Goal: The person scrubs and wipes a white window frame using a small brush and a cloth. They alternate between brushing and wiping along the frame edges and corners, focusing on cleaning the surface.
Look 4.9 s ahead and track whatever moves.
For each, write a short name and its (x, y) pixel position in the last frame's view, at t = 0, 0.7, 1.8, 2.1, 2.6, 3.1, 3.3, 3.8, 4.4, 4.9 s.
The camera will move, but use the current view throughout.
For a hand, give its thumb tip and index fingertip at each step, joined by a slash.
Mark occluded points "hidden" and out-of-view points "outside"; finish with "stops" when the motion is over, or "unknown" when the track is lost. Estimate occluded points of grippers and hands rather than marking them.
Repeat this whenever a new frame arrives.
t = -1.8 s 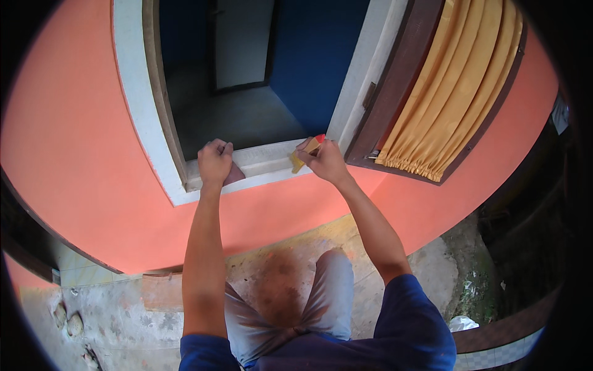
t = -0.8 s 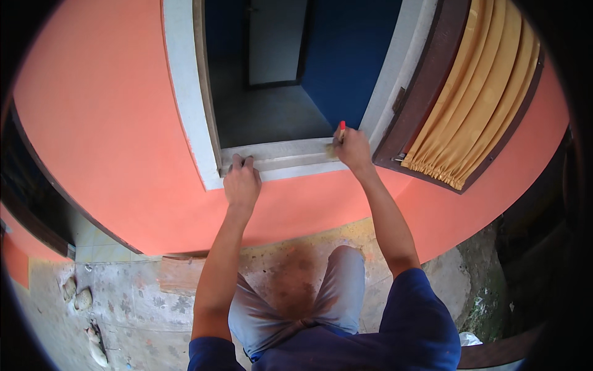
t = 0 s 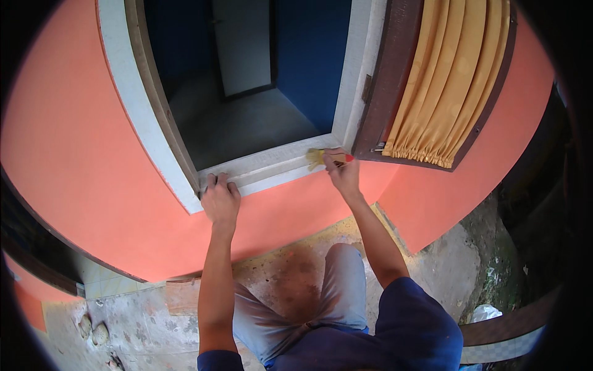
small paintbrush with red-tipped wooden handle: (330, 158) (288, 150) (295, 141) (315, 134) (329, 121) (329, 132) (331, 136) (317, 124) (315, 115) (322, 117)
right hand: (325, 157)/(325, 155) (281, 151)/(281, 148) (289, 143)/(289, 144) (309, 135)/(310, 134) (331, 124)/(333, 123) (329, 134)/(327, 130) (330, 137)/(331, 131) (317, 125)/(319, 122) (311, 114)/(312, 115) (317, 119)/(323, 117)

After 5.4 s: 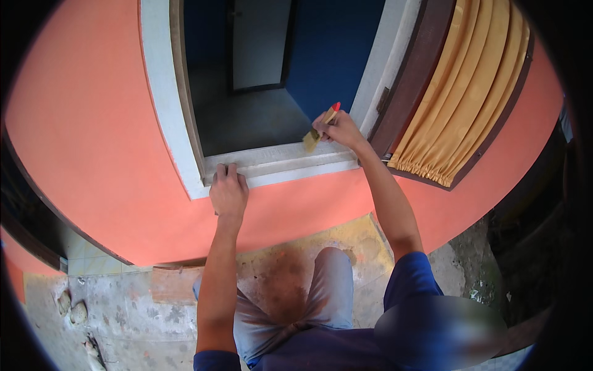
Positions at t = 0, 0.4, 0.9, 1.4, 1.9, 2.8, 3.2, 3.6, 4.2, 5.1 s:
small paintbrush with red-tipped wooden handle: (322, 127) (341, 140) (348, 144) (330, 146) (274, 140) (259, 131) (245, 145) (266, 131) (305, 126) (266, 125)
right hand: (322, 131)/(324, 132) (340, 139)/(345, 140) (345, 147)/(341, 146) (334, 150)/(336, 147) (268, 148)/(266, 141) (256, 134)/(255, 129) (241, 149)/(234, 146) (265, 135)/(265, 133) (302, 135)/(304, 130) (273, 133)/(277, 123)

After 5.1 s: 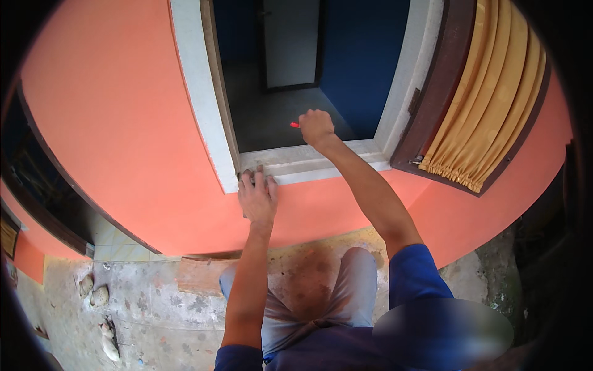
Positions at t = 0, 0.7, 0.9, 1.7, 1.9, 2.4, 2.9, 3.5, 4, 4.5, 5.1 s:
small paintbrush with red-tipped wooden handle: (297, 125) (281, 126) (257, 146) (250, 147) (261, 144) (252, 156) (255, 149) (244, 163) (259, 170) (330, 152) (336, 139)
left hand: (270, 178)/(261, 169) (272, 178)/(263, 168) (269, 179)/(260, 169) (269, 186)/(259, 175) (267, 189)/(256, 177) (271, 196)/(255, 178) (274, 196)/(256, 178) (253, 196)/(240, 183) (252, 197)/(239, 179) (255, 195)/(242, 179) (258, 198)/(242, 181)
right hand: (304, 133)/(308, 124) (277, 136)/(274, 132) (253, 151)/(248, 148) (241, 155)/(244, 154) (253, 151)/(255, 149) (247, 154)/(250, 162) (261, 150)/(262, 149) (241, 168)/(239, 168) (256, 169)/(250, 164) (338, 159)/(338, 155) (340, 147)/(343, 143)

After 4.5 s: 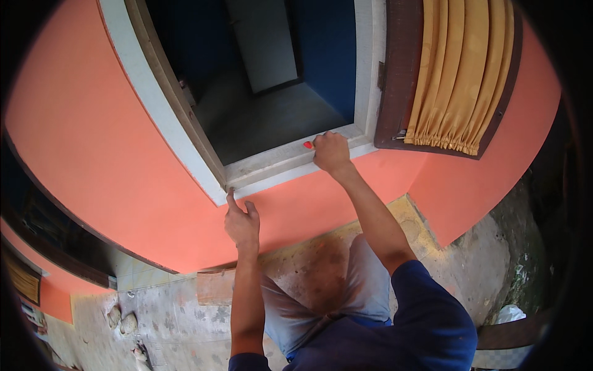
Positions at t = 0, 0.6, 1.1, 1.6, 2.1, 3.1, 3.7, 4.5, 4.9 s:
small paintbrush with red-tipped wooden handle: (310, 146) (314, 132) (234, 156) (224, 132) (225, 146) (239, 187) (244, 188) (265, 214) (261, 211)
folded brownish-purple sanding cloth: hidden hidden hidden hidden hidden (278, 200) (322, 158) (316, 157) (279, 171)
left hand: (246, 202)/(231, 190) (250, 205)/(232, 192) (249, 212)/(229, 196) (252, 210)/(231, 193) (251, 211)/(229, 192) (251, 168)/(259, 176) (246, 189)/(241, 187) (261, 200)/(254, 202) (257, 195)/(252, 199)
right hand: (321, 151)/(320, 147) (321, 139)/(323, 134) (229, 162)/(227, 159) (213, 136)/(210, 137) (213, 147)/(207, 143) (277, 215)/(279, 204) (335, 164)/(326, 158) (324, 166)/(316, 159) (288, 181)/(278, 174)

